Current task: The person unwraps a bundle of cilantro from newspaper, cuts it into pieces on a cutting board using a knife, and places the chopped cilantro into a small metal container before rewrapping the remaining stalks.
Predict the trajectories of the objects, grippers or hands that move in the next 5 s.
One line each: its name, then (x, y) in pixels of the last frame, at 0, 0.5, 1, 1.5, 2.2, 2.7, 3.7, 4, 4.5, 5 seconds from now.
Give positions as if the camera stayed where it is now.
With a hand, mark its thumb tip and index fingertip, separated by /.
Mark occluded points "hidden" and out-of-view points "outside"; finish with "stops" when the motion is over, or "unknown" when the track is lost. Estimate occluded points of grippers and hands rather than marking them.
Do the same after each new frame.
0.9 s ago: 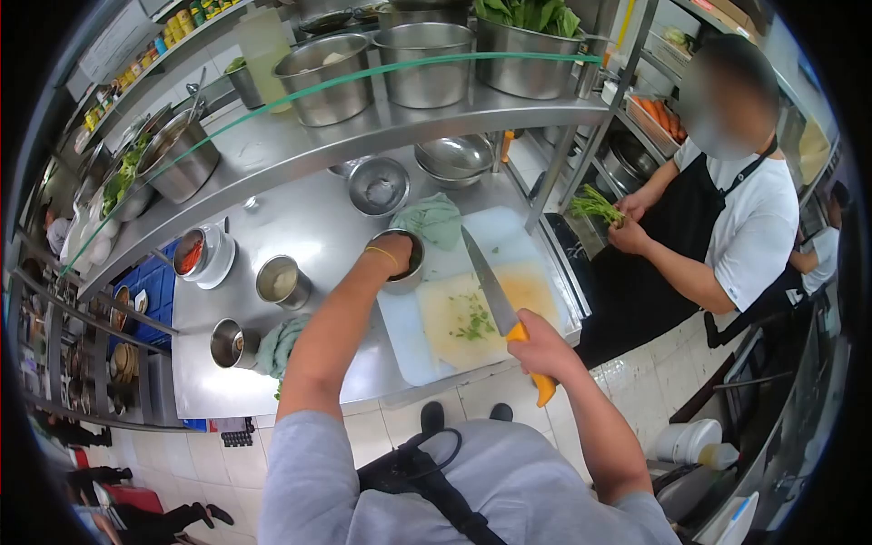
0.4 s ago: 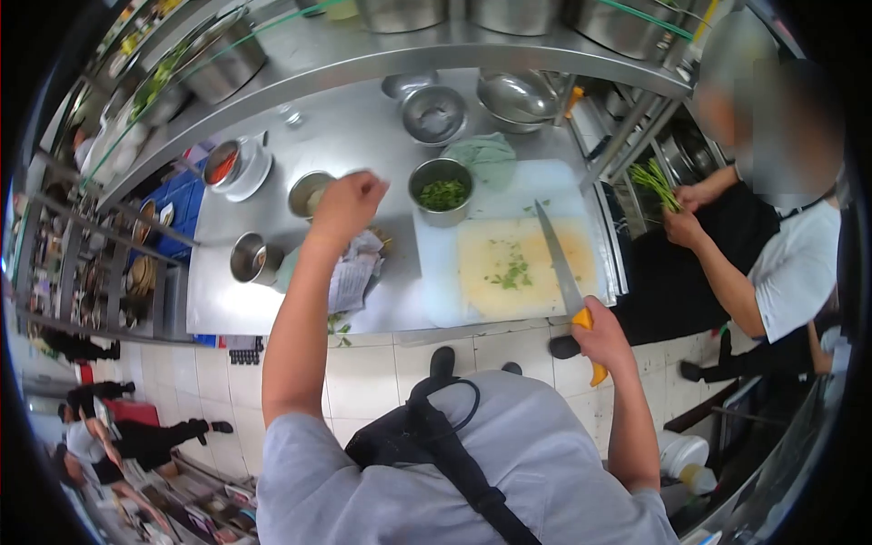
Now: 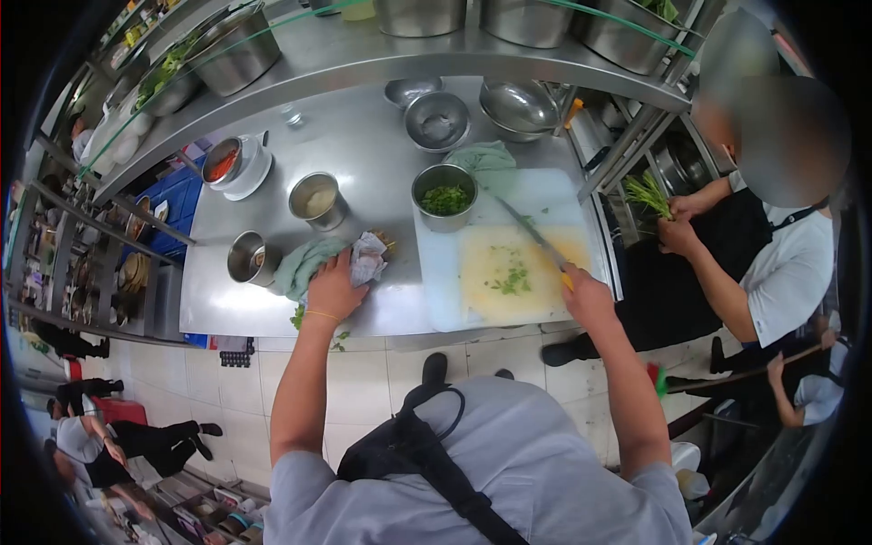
bunch of cilantro: (341, 289) (366, 302) (357, 302) (330, 278) (355, 284) (353, 281) (362, 285) (354, 288) stops
newspaper wrapping: (362, 262) (387, 276) (376, 271) (372, 250) (370, 266) (361, 266) (372, 275) (371, 278) stops
left hand: (362, 289)/(345, 248) (378, 280)/(373, 252) (374, 287)/(368, 264) (363, 271)/(360, 254) (380, 312)/(365, 280) (369, 309)/(361, 274) (379, 276)/(370, 261) (369, 270)/(360, 263) (364, 264)/(366, 251) (373, 272)/(367, 254)
right hand: (569, 288)/(569, 269) (570, 296)/(581, 273) (472, 318)/(476, 300) (402, 334)/(406, 323) (395, 309)/(392, 312) (399, 311)/(390, 292) (408, 317)/(398, 301) (406, 310)/(398, 295) (411, 269)/(415, 250) (410, 266)/(411, 259)

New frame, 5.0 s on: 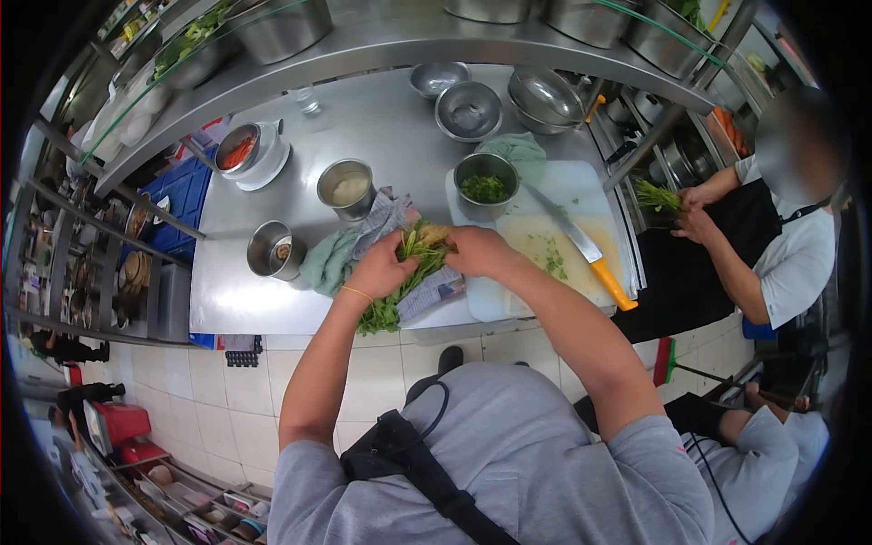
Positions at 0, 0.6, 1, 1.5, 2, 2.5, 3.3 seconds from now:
knife with yellow-orange handle: (585, 245) (585, 245) (585, 245) (585, 245) (585, 245) (585, 245) (603, 262)
bunch of cilantro: (405, 272) (397, 266) (371, 257) (346, 260) (371, 249) (387, 260) (488, 259)
left hand: (417, 261)/(408, 243) (418, 251)/(404, 231) (371, 220)/(375, 217) (321, 213)/(334, 226) (366, 197)/(377, 196) (407, 232)/(412, 221) (527, 257)/(530, 230)
right hand: (454, 255)/(453, 247) (439, 238)/(445, 221) (427, 297)/(424, 281) (404, 251)/(400, 225) (384, 238)/(398, 227) (418, 226)/(427, 220) (613, 289)/(616, 273)

